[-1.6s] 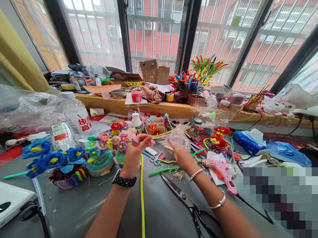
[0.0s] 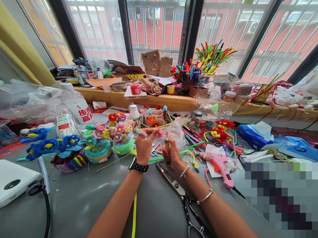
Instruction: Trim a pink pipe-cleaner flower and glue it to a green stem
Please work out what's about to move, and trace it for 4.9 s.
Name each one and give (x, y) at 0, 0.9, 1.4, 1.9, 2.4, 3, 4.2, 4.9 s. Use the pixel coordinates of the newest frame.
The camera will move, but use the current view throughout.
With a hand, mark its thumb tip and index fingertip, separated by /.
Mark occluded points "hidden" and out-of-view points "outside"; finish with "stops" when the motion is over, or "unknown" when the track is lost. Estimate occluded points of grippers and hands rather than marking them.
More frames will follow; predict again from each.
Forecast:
small pink pipe-cleaner flower: (160, 134) (161, 134) (161, 134) (161, 134) (160, 135) (160, 135) (155, 134) (154, 134)
right hand: (169, 136)/(168, 152) (168, 137)/(166, 152) (167, 137)/(166, 152) (167, 138)/(166, 152) (168, 138)/(166, 153) (167, 138)/(167, 152) (176, 136)/(168, 153) (176, 136)/(164, 151)

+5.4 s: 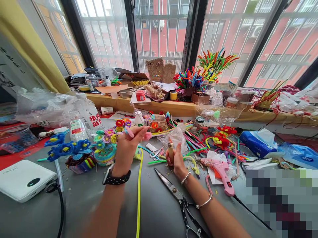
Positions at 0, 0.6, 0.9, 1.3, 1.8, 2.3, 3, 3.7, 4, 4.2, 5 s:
gold lighter: (171, 151) (169, 152) (170, 152) (168, 151) (164, 148) (155, 155) (154, 160) stops
small pink pipe-cleaner flower: (148, 136) (127, 154) (134, 157) (133, 159) (132, 157) (134, 152) (155, 105) (156, 103) (157, 100) stops
left hand: (148, 132)/(148, 129) (119, 160)/(123, 160) (127, 160)/(126, 158) (125, 161)/(126, 160) (122, 161)/(125, 156) (126, 154)/(128, 151) (157, 104)/(155, 101) (158, 107)/(157, 101) (160, 105)/(158, 102) stops
right hand: (180, 142)/(167, 156) (177, 142)/(166, 158) (178, 142)/(166, 157) (177, 143)/(164, 157) (160, 153)/(159, 146) (159, 159)/(157, 157) (159, 164)/(157, 159) stops

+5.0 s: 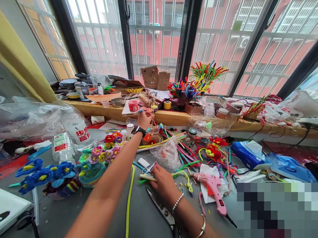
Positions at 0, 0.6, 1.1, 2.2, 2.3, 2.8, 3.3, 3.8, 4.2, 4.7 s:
gold lighter: (147, 177) (148, 177) (148, 177) (148, 176) (148, 176) (146, 179) (147, 179) (152, 182) stops
bundle of yellow, pink and blue pipe cleaners: (157, 144) (157, 144) (157, 144) (157, 144) (157, 144) (155, 146) (151, 140) (165, 151) (161, 156) (161, 154)
left hand: (154, 115)/(151, 113) (153, 117)/(151, 115) (151, 118)/(150, 116) (151, 122)/(150, 120) (150, 122)/(149, 119) (154, 148)/(153, 144) (151, 143)/(150, 138) (158, 155)/(160, 163) (163, 165)/(161, 159) (157, 156)/(162, 160)
right hand: (152, 182)/(151, 175) (152, 182)/(151, 167) (153, 182)/(151, 166) (151, 183)/(151, 167) (150, 184)/(150, 167) (152, 177)/(150, 171) (152, 176)/(150, 173) (166, 154)/(162, 153) (157, 155)/(159, 160) (162, 153)/(161, 159)

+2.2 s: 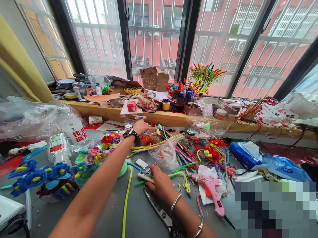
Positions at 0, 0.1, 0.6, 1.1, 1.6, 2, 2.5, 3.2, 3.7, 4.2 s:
gold lighter: (146, 178) (146, 178) (144, 181) (144, 181) (150, 183) (150, 183) (150, 183) hidden hidden hidden
bundle of yellow, pink and blue pipe cleaners: (154, 145) (154, 145) (153, 147) (149, 140) (164, 152) (160, 156) (161, 155) (160, 157) (160, 157) (157, 160)
left hand: (150, 123)/(149, 120) (148, 123)/(147, 120) (152, 149)/(152, 145) (149, 144)/(149, 139) (157, 156)/(158, 164) (161, 166)/(160, 161) (156, 158)/(160, 161) (156, 160)/(157, 163) (160, 165)/(161, 160) (161, 167)/(163, 162)
right hand: (149, 185)/(149, 168) (148, 186)/(148, 169) (150, 178)/(148, 173) (150, 178)/(148, 174) (164, 155)/(161, 154) (155, 156)/(157, 161) (160, 154)/(159, 160) (159, 156)/(158, 158) (159, 157)/(157, 157) (157, 157)/(158, 161)

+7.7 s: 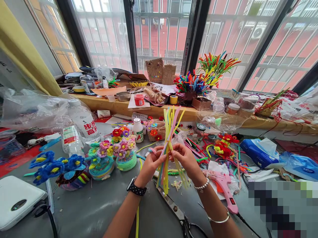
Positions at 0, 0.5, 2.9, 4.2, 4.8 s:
bundle of yellow, pink and blue pipe cleaners: (167, 149) (163, 147) (161, 158) (161, 138) (155, 153)
small clear plastic bag: (179, 139) (179, 139) (179, 139) (170, 175) (165, 181)
bent yellow-green pipe cleaner: hidden hidden (196, 175) (206, 213) (203, 208)
right hand: (171, 151)/(172, 151) (170, 150)/(170, 150) (149, 169)/(149, 180) (167, 182)/(172, 180) (173, 177)/(173, 176)

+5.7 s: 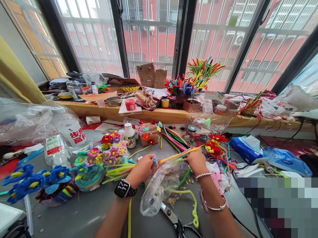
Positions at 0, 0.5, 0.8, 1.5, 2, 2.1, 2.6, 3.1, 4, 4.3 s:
bundle of yellow, pink and blue pipe cleaners: (147, 165) (142, 169) stops
small clear plastic bag: (160, 187) (160, 187) (161, 188) (169, 198) (167, 199) stops
straight pink pipe cleaner: (181, 155) (175, 156) (179, 154) (178, 137) (185, 129) (182, 129) (181, 121) (178, 140) stops
left hand: (154, 164)/(157, 165) (157, 167)/(158, 168) (169, 167)/(175, 157) (176, 185)/(180, 168) stops
right hand: (187, 154)/(188, 151) (186, 147)/(179, 143) (188, 146)/(181, 141) (186, 152)/(186, 149) (195, 148)/(191, 147) (195, 150)/(189, 150) (193, 144)/(189, 141) (187, 151)/(187, 149) (199, 147)/(195, 143) (185, 153)/(178, 152)

